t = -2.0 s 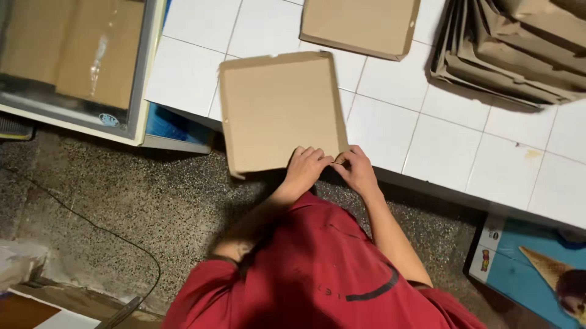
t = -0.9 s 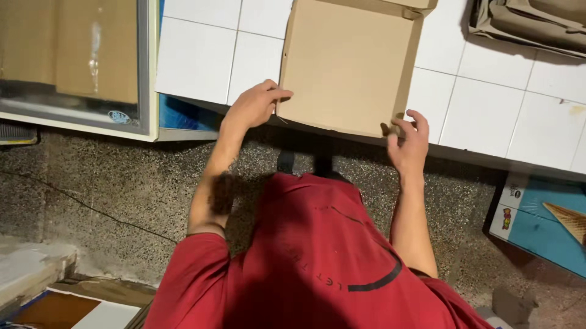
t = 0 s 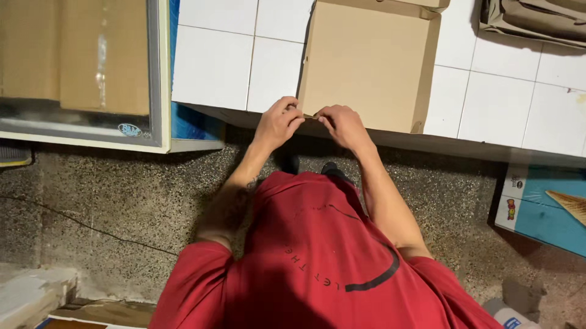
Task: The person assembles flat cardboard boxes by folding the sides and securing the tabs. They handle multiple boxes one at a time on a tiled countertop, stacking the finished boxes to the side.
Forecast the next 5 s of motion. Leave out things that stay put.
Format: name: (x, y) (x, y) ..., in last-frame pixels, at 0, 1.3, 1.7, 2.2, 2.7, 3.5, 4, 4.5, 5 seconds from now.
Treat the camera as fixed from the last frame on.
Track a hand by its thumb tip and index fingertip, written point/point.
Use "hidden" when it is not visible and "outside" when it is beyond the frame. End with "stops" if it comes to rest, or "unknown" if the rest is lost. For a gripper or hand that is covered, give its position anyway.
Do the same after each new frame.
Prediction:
brown cardboard box lid: (368, 66) (373, 67) (374, 67) (368, 70) (308, 84) (351, 62) (372, 67) stops
left hand: (303, 119)/(300, 119) (308, 116)/(310, 118) (304, 112)/(308, 107) (308, 127)/(309, 125) (315, 165)/(310, 164) (300, 120)/(295, 115) (305, 124)/(295, 118) (306, 119)/(302, 120) (313, 118)/(312, 119)
right hand: (319, 119)/(317, 118) (318, 118)/(322, 118) (322, 119)/(322, 116) (343, 139)/(336, 132) (349, 162)/(337, 155) (362, 129)/(353, 113) (320, 122)/(320, 119) stops

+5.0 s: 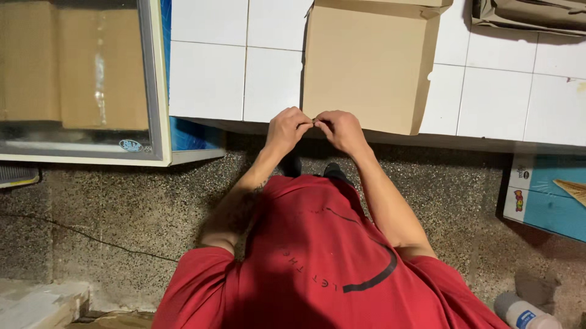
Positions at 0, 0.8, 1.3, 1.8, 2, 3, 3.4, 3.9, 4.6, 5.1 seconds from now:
brown cardboard box lid: (369, 68) (366, 68) (367, 69) (365, 69) (365, 69) (367, 70) (366, 70) (365, 69) (358, 84) (371, 90)
left hand: (310, 124)/(309, 125) (298, 122)/(298, 116) (302, 124)/(302, 121) (302, 121)/(300, 122) (302, 121)/(299, 121) (305, 123)/(305, 123) (284, 117)/(289, 115) (294, 103)/(295, 97) (288, 121)/(285, 123) (283, 105)/(281, 110)
right hand: (317, 124)/(317, 121) (324, 127)/(323, 126) (317, 132)/(314, 124) (313, 123)/(313, 121) (310, 122)/(312, 123) (308, 124)/(307, 116) (316, 122)/(315, 114) (306, 135)/(305, 123) (351, 162)/(344, 161) (399, 170)/(385, 168)

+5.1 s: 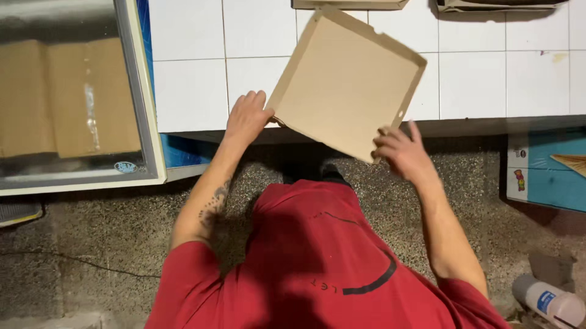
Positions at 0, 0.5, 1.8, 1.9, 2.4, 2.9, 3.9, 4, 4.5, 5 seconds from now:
brown cardboard box lid: (348, 84) (332, 68) (348, 62) (347, 62) (293, 83) (269, 65) (243, 53) (248, 53) (252, 51) (253, 46)
left hand: (266, 109)/(265, 114) (287, 133)/(281, 131) (299, 123)/(296, 121) (295, 118)/(294, 113) (237, 96)/(241, 90) (263, 127)/(260, 125) (232, 121)/(234, 118) (241, 119)/(244, 116) (253, 132)/(252, 130) (251, 123)/(249, 125)
right hand: (386, 158)/(372, 158) (384, 101)/(372, 96) (312, 126)/(309, 122) (315, 127)/(310, 123) (286, 153)/(283, 155) (328, 108)/(317, 101) (283, 100)/(281, 97) (276, 122)/(273, 112) (269, 118)/(268, 114) (269, 118)/(266, 115)

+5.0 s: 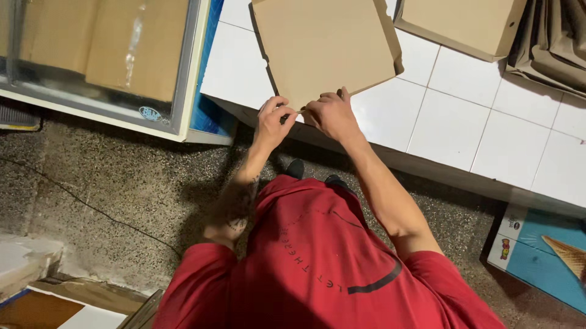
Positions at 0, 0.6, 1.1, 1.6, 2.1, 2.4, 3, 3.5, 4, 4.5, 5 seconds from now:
brown cardboard box lid: (325, 40) (326, 40) (326, 39) (325, 40) (318, 47) (324, 65) (318, 53) (329, 51) stops
brown cardboard box base: (460, 24) (460, 24) (460, 24) (460, 24) (460, 24) (460, 24) (460, 24) (460, 24) (460, 24) outside outside
left hand: (295, 113)/(292, 115) (297, 112)/(294, 114) (306, 112)/(305, 113) (294, 107)/(288, 100) (274, 106)/(270, 99) (265, 106)/(260, 89) (256, 91)/(255, 78) (324, 51)/(321, 44) (438, 57)/(435, 54) (446, 20)/(431, 38) (443, 34)/(429, 44)
right hand: (312, 115)/(310, 110) (309, 109)/(311, 109) (311, 106)/(312, 108) (341, 93)/(345, 85) (385, 83)/(390, 75) (384, 116)/(386, 103) (364, 110)/(373, 97) (435, 113)/(439, 108) (501, 72)/(502, 71) (507, 48)/(504, 57) (496, 66)/(498, 60)

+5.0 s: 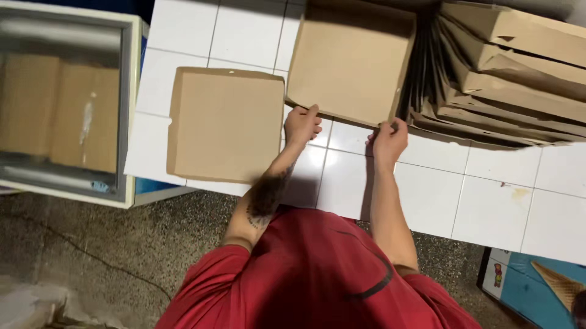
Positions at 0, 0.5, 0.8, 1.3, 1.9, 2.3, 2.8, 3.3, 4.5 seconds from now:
brown cardboard box lid: (227, 125) (226, 122) (230, 120) (202, 133) (188, 88) (215, 87) (288, 88) (318, 54) (315, 83)
brown cardboard box base: (350, 64) (345, 74) (345, 74) (345, 74) (345, 74) (354, 83) (319, 102) (250, 142) (250, 142)
left hand: (315, 109)/(312, 115) (271, 171)/(263, 162) (268, 196)/(259, 168) (179, 190)/(182, 187) (79, 131)/(85, 124) (106, 113)/(116, 109) (203, 80)/(208, 78) (242, 27)/(243, 28) (241, 78)/(244, 85)
right hand: (383, 125)/(386, 119) (385, 136)/(392, 133) (297, 149)/(301, 137) (322, 157)/(321, 155) (379, 143)/(391, 146) (375, 131)/(388, 128) (363, 139)/(372, 132) (375, 53)/(369, 56) (371, 73)/(364, 70)

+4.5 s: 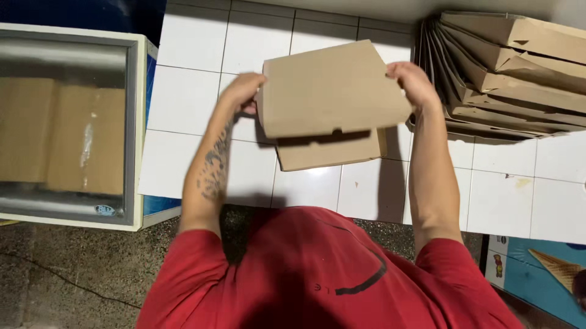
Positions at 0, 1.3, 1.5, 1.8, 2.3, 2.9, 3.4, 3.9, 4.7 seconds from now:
brown cardboard box lid: (331, 91) (326, 108) (325, 107) (327, 106) (327, 107) (325, 105) (309, 98) (220, 72) (203, 67)
left hand: (265, 89)/(266, 96) (281, 153)/(278, 157) (279, 154)/(276, 156) (279, 155)/(272, 154) (280, 154)/(272, 155) (274, 134)/(264, 117) (261, 120)/(256, 112) (188, 118)/(167, 98) (171, 114)/(151, 94)
right hand: (391, 79)/(384, 77) (380, 145)/(379, 150) (380, 148)/(379, 153) (376, 152)/(376, 155) (374, 154)/(375, 155) (377, 131)/(381, 123) (362, 110)/(365, 90) (266, 99)/(267, 80) (244, 104)/(253, 80)

